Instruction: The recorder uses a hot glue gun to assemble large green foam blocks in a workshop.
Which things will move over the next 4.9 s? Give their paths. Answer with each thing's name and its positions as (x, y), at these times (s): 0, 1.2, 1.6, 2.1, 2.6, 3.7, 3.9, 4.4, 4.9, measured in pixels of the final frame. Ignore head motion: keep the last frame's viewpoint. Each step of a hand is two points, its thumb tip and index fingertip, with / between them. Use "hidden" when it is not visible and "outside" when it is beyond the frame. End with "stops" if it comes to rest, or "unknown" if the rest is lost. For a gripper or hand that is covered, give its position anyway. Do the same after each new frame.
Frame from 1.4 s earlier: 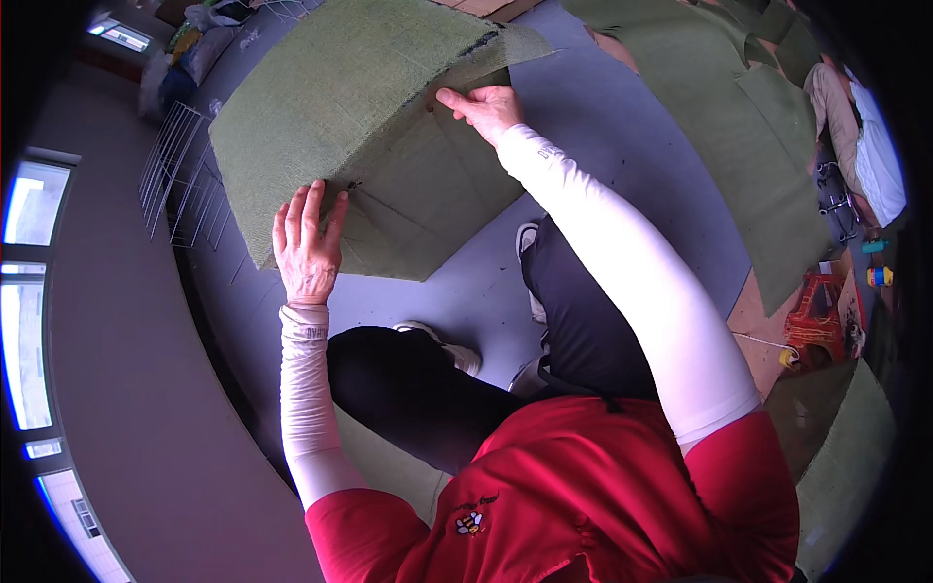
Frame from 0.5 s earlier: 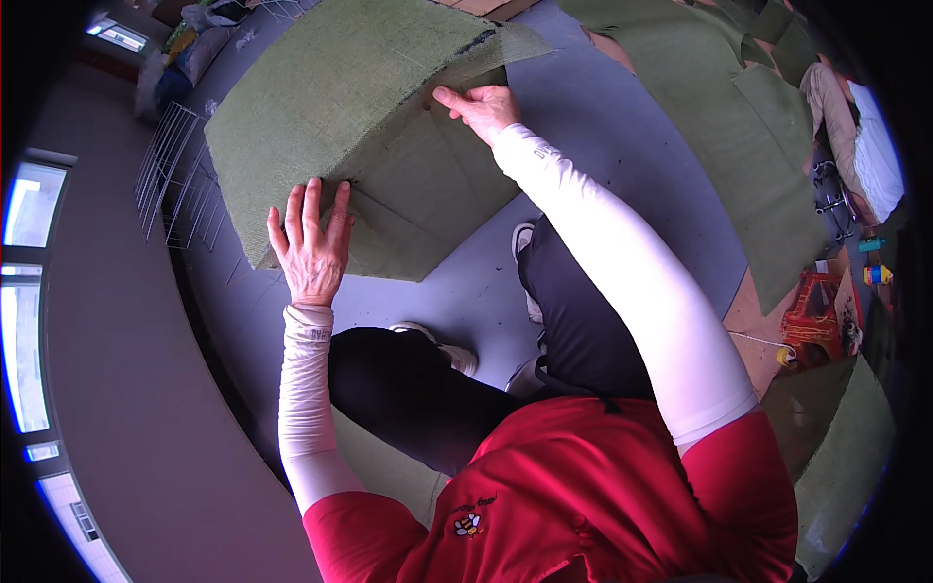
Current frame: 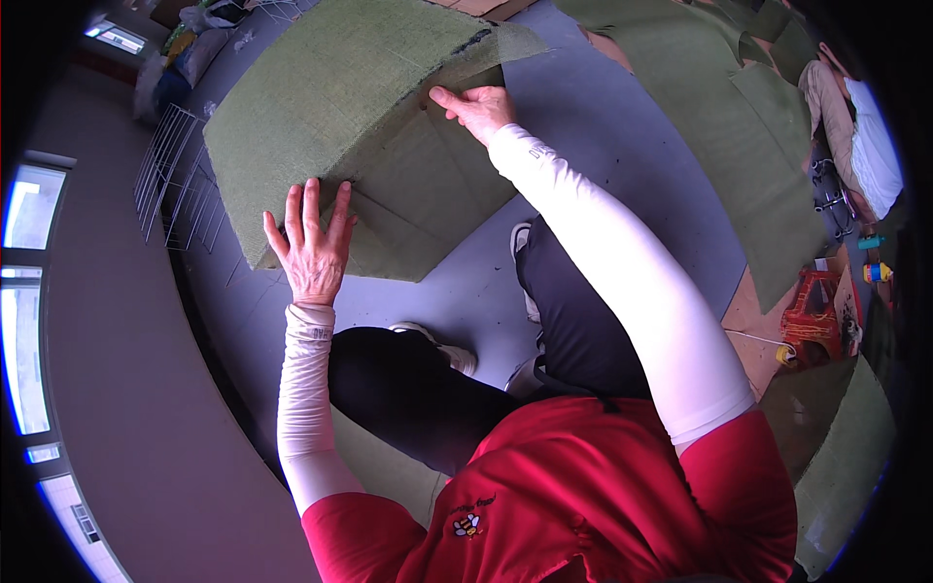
green fabric-covered block: (364, 138) (365, 133) (368, 131) (364, 131) (365, 130) (365, 130) (363, 132) (378, 114) (374, 126)
left hand: (348, 218)/(347, 185) (351, 225)/(338, 188) (386, 214)/(375, 172) (423, 162)/(406, 120) (416, 150)/(412, 109) (418, 140)/(413, 103) (417, 141)/(414, 103) (426, 139)/(425, 100) (409, 143)/(403, 107)

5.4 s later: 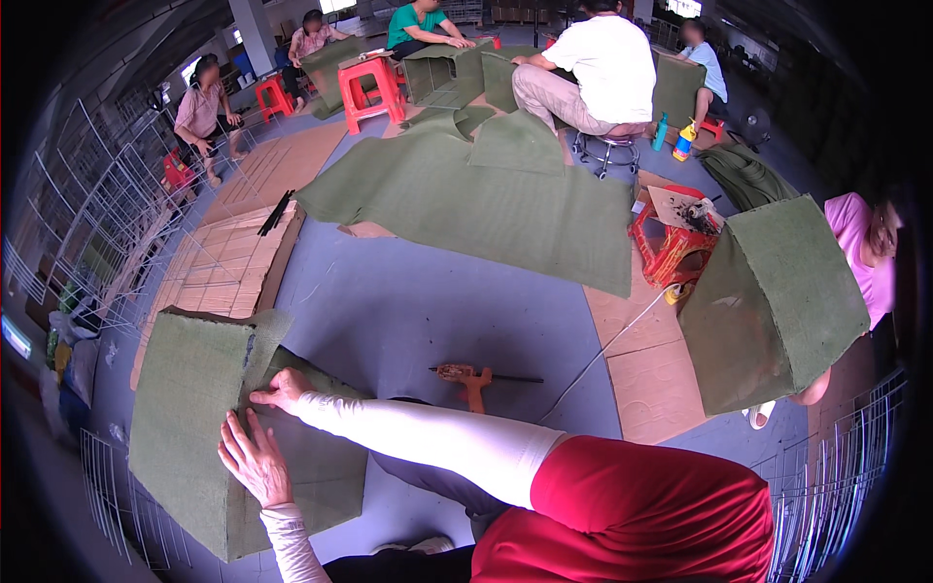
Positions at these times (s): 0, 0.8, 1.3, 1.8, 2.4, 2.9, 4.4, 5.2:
right hand: (250, 398)/(275, 405) (250, 396)/(268, 402) (253, 397)/(269, 403) (261, 409)/(271, 404) (251, 407)/(263, 408) (252, 412)/(266, 411) (256, 400)/(266, 404) (289, 362)/(285, 337)

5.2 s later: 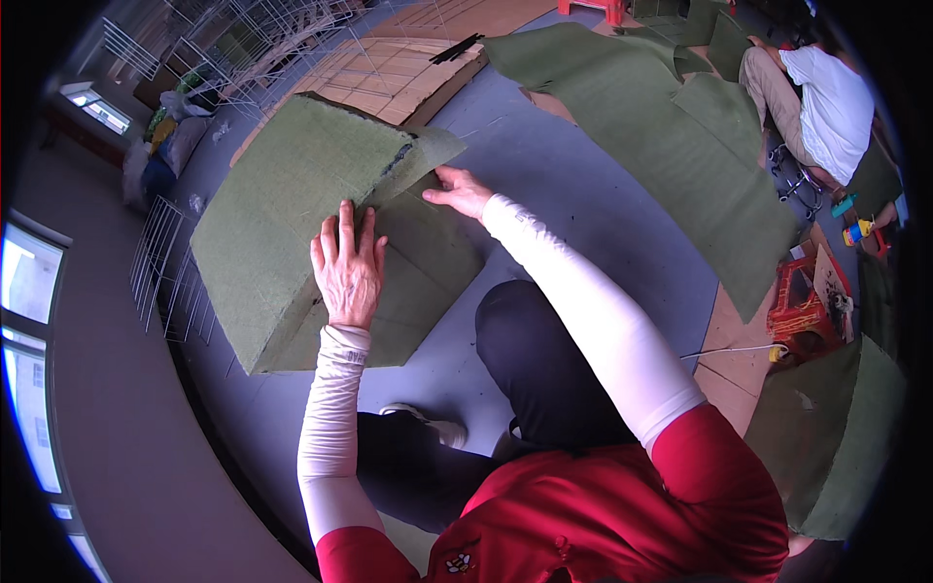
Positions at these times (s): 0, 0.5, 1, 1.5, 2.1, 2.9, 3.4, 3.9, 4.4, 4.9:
green fabric-covered block: (335, 230) (319, 234) (309, 250) (297, 255) (301, 253) (301, 256) (309, 250) (310, 245) (305, 248) (288, 259)
left hand: (377, 239)/(368, 210) (315, 316)/(307, 298) (327, 326)/(316, 308) (333, 321)/(324, 301) (374, 293)/(371, 262) (361, 290)/(373, 250) (359, 292)/(373, 255) (363, 289)/(368, 264) (371, 271)/(349, 268) (366, 267)/(344, 260)
right hand: (419, 193)/(425, 167) (397, 279)/(394, 249) (393, 275)/(404, 216) (383, 255)/(394, 240) (388, 255)/(396, 255) (394, 267)/(400, 267) (382, 279)/(382, 273) (379, 281)/(382, 278) (378, 275)/(388, 277) (385, 269)/(389, 269)

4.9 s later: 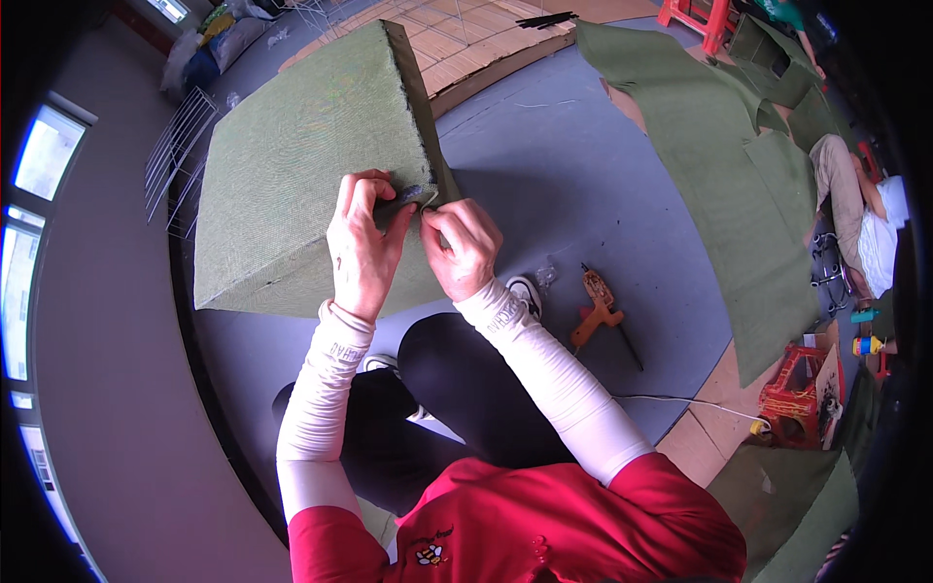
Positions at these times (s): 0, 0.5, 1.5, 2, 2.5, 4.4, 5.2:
green fabric-covered block: (324, 178) (320, 188) (321, 196) (319, 199) (314, 198) (341, 178) (370, 243)
orange hot glue gun: (599, 302) (599, 302) (599, 302) (599, 302) (599, 302) (648, 298) (514, 270)
left hand: (409, 210)/(388, 196) (357, 259)/(353, 243) (413, 251)/(414, 217) (423, 258)/(436, 225) (407, 212)/(402, 169) (430, 185)/(485, 166) (444, 182)/(484, 160)
right hand: (429, 218)/(434, 220) (434, 220)/(438, 222) (422, 201)/(466, 198) (438, 194)/(466, 202) (444, 195)/(460, 207) (622, 321)/(636, 297) (480, 325)/(505, 263)

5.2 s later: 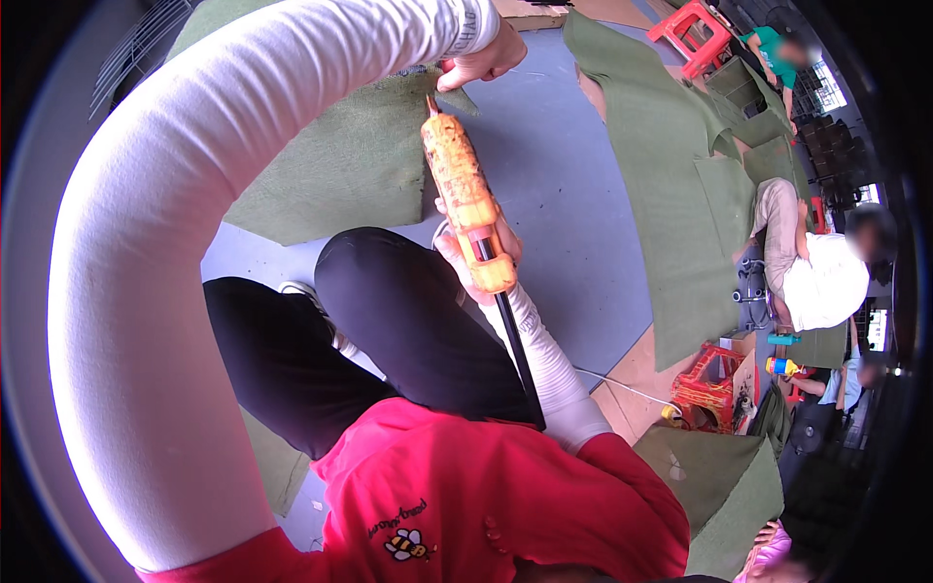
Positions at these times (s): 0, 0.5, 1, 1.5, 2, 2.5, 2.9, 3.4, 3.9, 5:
green fabric-covered block: (332, 131) (328, 133) (329, 131) (332, 133) (333, 133) (332, 130) (323, 132) (334, 127) (328, 126) (363, 89)
orange hot glue gun: (466, 197) (461, 180) (462, 180) (459, 179) (461, 181) (460, 184) (474, 205) (463, 195) (490, 213) (543, 269)
left hand: (428, 86)/(470, 80) (435, 84)/(475, 78) (438, 81)/(474, 75) (434, 86)/(468, 79) (430, 84)/(462, 77) (432, 79)/(461, 71) (431, 71)/(458, 66) (426, 81)/(434, 71) (423, 82)/(439, 70) (458, 81)/(463, 74)
right hand: (427, 241)/(466, 180) (425, 216)/(476, 154) (447, 206)/(460, 158) (462, 207)/(467, 155) (462, 201)/(463, 158) (460, 201)/(459, 162) (451, 230)/(471, 203) (455, 211)/(465, 178) (479, 239)/(484, 215) (535, 289)/(538, 303)

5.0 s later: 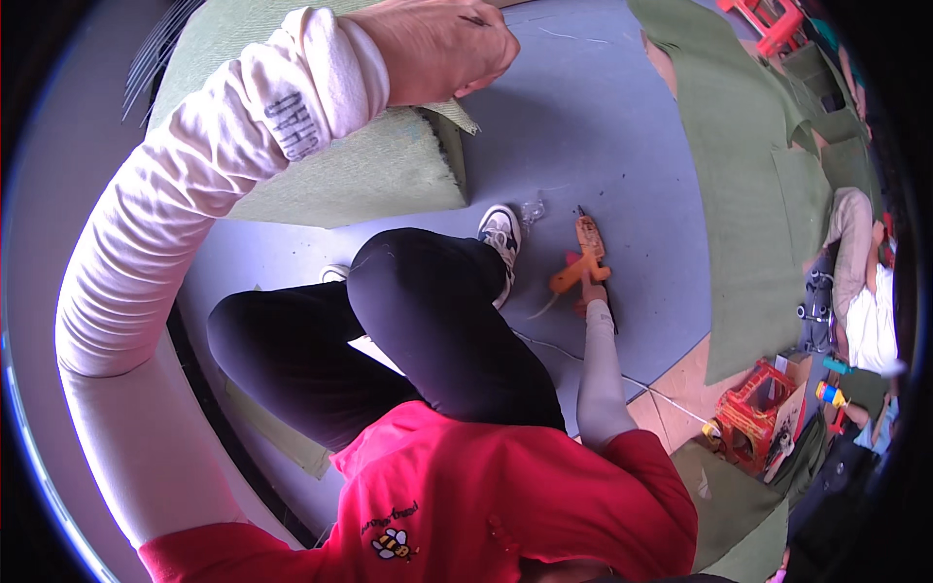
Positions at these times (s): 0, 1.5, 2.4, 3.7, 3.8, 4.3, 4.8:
green fabric-covered block: (328, 109) (266, 135) (259, 141) (262, 137) (265, 135) stops
orange hot glue gun: (589, 254) (554, 276) stops
left hand: (446, 78)/(448, 70) (373, 87)/(369, 49) (368, 84)/(369, 55) (367, 95)/(361, 75) (367, 94)/(365, 71) (364, 93)/(371, 54) (365, 99)/(371, 54)
right hand: (579, 274)/(582, 289) (426, 121)/(427, 118) (383, 126)/(383, 120) (402, 106)/(438, 58) (396, 94)/(433, 37) (390, 98)/(423, 36) (384, 95)/(427, 36)

